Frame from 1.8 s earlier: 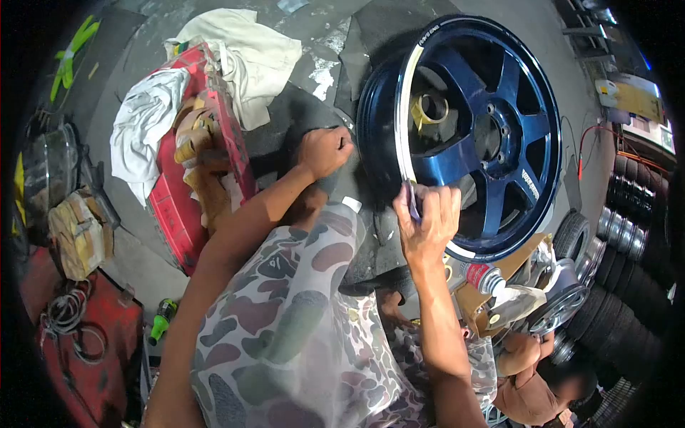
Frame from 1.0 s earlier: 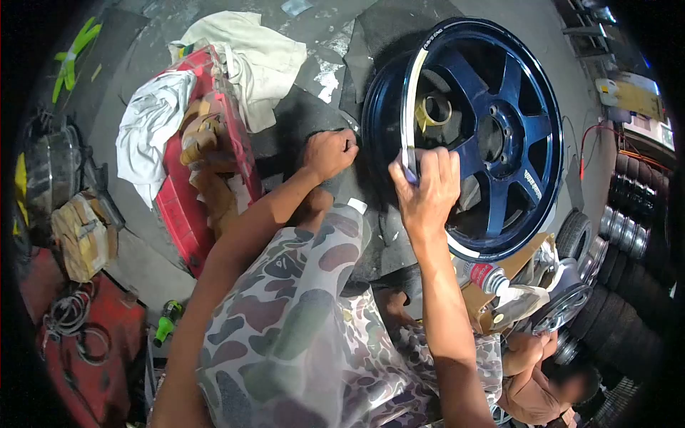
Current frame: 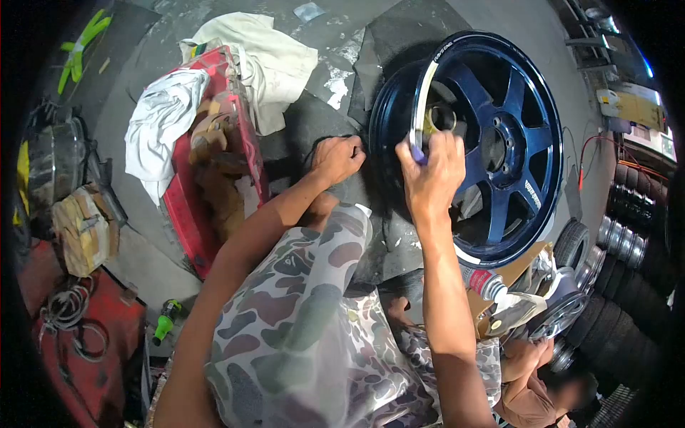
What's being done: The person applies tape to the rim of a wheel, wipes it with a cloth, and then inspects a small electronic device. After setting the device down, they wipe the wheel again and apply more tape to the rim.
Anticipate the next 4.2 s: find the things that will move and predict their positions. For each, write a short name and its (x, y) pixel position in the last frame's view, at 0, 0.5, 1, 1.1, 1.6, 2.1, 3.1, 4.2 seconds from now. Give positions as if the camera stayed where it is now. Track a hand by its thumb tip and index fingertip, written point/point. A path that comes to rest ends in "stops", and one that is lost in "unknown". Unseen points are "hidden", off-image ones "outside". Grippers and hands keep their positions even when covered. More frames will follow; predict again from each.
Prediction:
dark blue six-spoke wheel rim: (469, 148) (469, 148) (469, 148) (469, 148) (469, 148) (469, 148) (469, 148) (484, 149)
small folded purple pad: (416, 151) (428, 190) (425, 196) (422, 170) (425, 172) (429, 211) (507, 291) (496, 252)
left hand: (360, 149)/(357, 146) (362, 150)/(358, 148) (362, 151)/(358, 149) (361, 151)/(358, 148) (362, 150)/(357, 148) (359, 147)/(357, 145) (374, 161)/(402, 141) (392, 172)/(418, 159)
right hand: (400, 144)/(424, 143) (415, 182)/(428, 188) (415, 180)/(428, 194) (411, 155)/(425, 169) (413, 157)/(425, 171) (417, 194)/(429, 205) (502, 279)/(505, 286) (482, 268)/(495, 248)

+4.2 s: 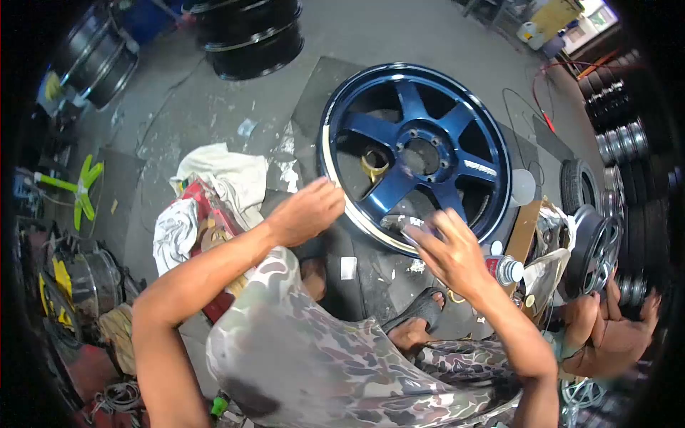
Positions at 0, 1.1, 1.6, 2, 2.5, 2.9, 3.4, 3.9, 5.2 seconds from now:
dark blue six-spoke wheel rim: (415, 160) (446, 240) (450, 186) (446, 139) (398, 106) (383, 98) (391, 106) (440, 154) (445, 162)
small folded purple pad: (422, 230) (599, 287) (598, 291) (594, 288) (592, 274) hidden hidden hidden (481, 339)
wide yellowish tape roll: (375, 163) (375, 163) (375, 163) (375, 163) (375, 163) (375, 163) (426, 241) (478, 317) (478, 317)
left hand: (325, 217)/(338, 199) (490, 328)/(490, 312) (535, 161)/(484, 140) (529, 72)/(483, 65) (431, 14)/(393, 13) outside/(373, 0) outside (455, 161)/(425, 152) (477, 240)/(462, 251)
right hand: (423, 249)/(413, 227) (599, 278)/(600, 274) (598, 285)/(599, 278) (594, 284)/(594, 276) (588, 272)/(586, 265) (429, 280)/(431, 275) (421, 263)/(423, 257) (515, 264)/(520, 260) (474, 339)/(483, 333)

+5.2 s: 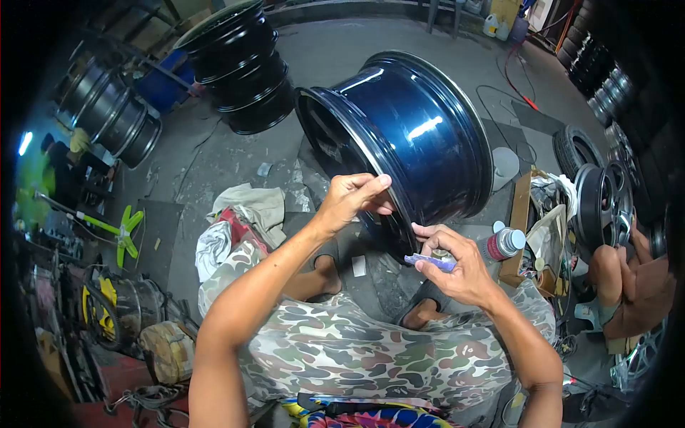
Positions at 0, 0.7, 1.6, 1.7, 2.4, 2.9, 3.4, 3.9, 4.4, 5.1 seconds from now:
dark blue six-spoke wheel rim: (398, 152) (393, 163) (388, 162) (386, 161) (370, 158) (383, 149) (388, 155) (387, 160) (384, 159) (389, 163)
small folded purple pad: (430, 261) (398, 276) (399, 278) (397, 277) (374, 176) (360, 150) (375, 180) (362, 161) (372, 181) (368, 161)
left hand: (384, 174)/(389, 192) (334, 137)/(347, 145) (338, 142)/(348, 144) (332, 131)/(343, 135) (316, 133)/(322, 130) (327, 108)/(335, 115) (357, 124)/(368, 126) (371, 143)/(373, 130) (361, 137)/(370, 141) (370, 145)/(371, 138)
right hand: (422, 261)/(431, 256) (386, 276)/(393, 270) (387, 279)/(394, 273) (385, 278)/(391, 272) (358, 172)/(369, 177) (342, 140)/(355, 153) (359, 169)/(375, 186) (349, 156)/(363, 166) (357, 168)/(372, 180) (350, 152)/(367, 171)

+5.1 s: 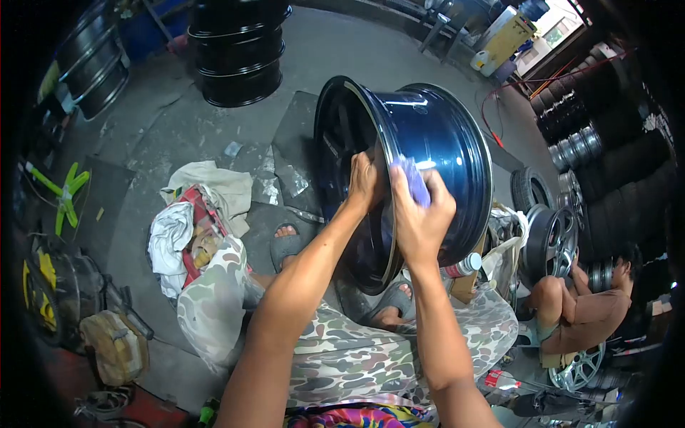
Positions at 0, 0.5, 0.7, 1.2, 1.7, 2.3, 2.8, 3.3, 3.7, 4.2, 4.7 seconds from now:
small folded purple pad: (413, 181) (415, 193) (406, 155) (411, 215) (407, 203) (407, 194) (409, 189) (414, 183) (414, 178) (409, 210) (405, 208)
left hand: (389, 158)/(390, 150) (389, 150)/(388, 145) (388, 150)/(385, 139) (372, 140)/(377, 140) (377, 148)/(379, 135) (377, 150)/(378, 138) (381, 146)/(383, 138) (384, 147)/(382, 136) (376, 137)/(374, 134) (363, 135)/(370, 130) (375, 139)/(376, 132)
right hand: (399, 168)/(408, 190) (399, 177)/(406, 198) (392, 154)/(404, 174) (397, 206)/(406, 221) (396, 192)/(408, 204) (396, 184)/(408, 196) (395, 176)/(408, 189) (398, 169)/(403, 188) (393, 165)/(408, 184) (397, 199)/(407, 210) (395, 195)/(407, 205)

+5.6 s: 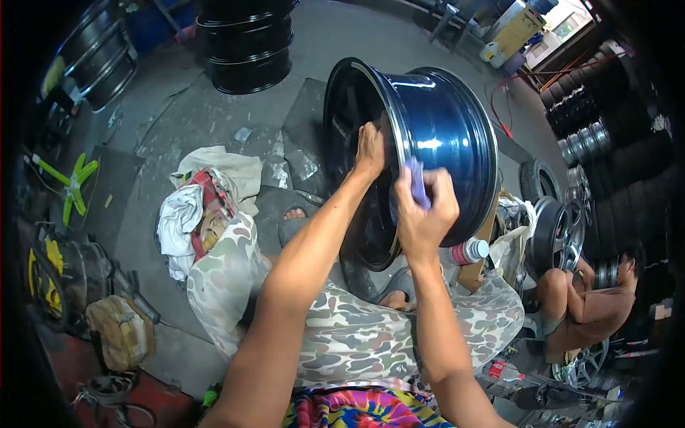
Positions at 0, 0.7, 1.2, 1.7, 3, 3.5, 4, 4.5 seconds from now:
dark blue six-spoke wheel rim: (411, 159) (410, 160) (411, 162) (410, 163) (403, 143) (382, 145) (416, 150) (421, 162)
small folded purple pad: (417, 183) (416, 143) (421, 158) (417, 127) (392, 162) (485, 203) hidden hidden
left hand: (381, 125)/(383, 118) (396, 130)/(395, 119) (396, 128)/(391, 123) (394, 133)/(395, 122) (367, 115)/(368, 117) (363, 103)/(363, 103) (335, 97)/(372, 61) (392, 179)/(403, 153)
right hand: (407, 169)/(418, 181) (401, 134)/(414, 152) (406, 142)/(417, 159) (403, 116)/(410, 135) (415, 168)/(423, 177) (523, 229)/(519, 228) (429, 333)/(430, 333) (427, 320)/(427, 319)

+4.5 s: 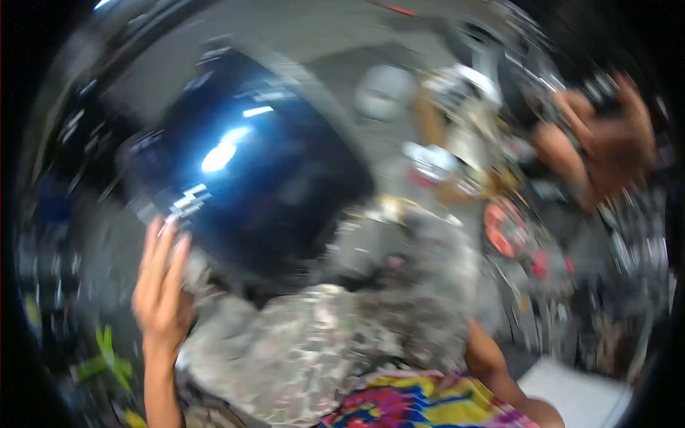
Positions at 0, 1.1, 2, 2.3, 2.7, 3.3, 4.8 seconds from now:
dark blue six-spoke wheel rim: (248, 171) (275, 190) stops
small black light with white cable: hidden hidden (517, 322) (513, 314) (509, 304) (499, 273) (490, 262)
left hand: (191, 266)/(182, 228) (492, 330)/(510, 315) (521, 320)/(521, 311) (514, 315)/(517, 300) (507, 296)/(505, 295) (507, 271)/(499, 273) (492, 264)/(485, 259)
right hand: (428, 271)/(429, 267) (544, 301)/(545, 297) (526, 323)/(518, 316) (524, 315)/(514, 307) (514, 314)/(511, 305) (512, 282)/(512, 276) (511, 240)/(521, 241)

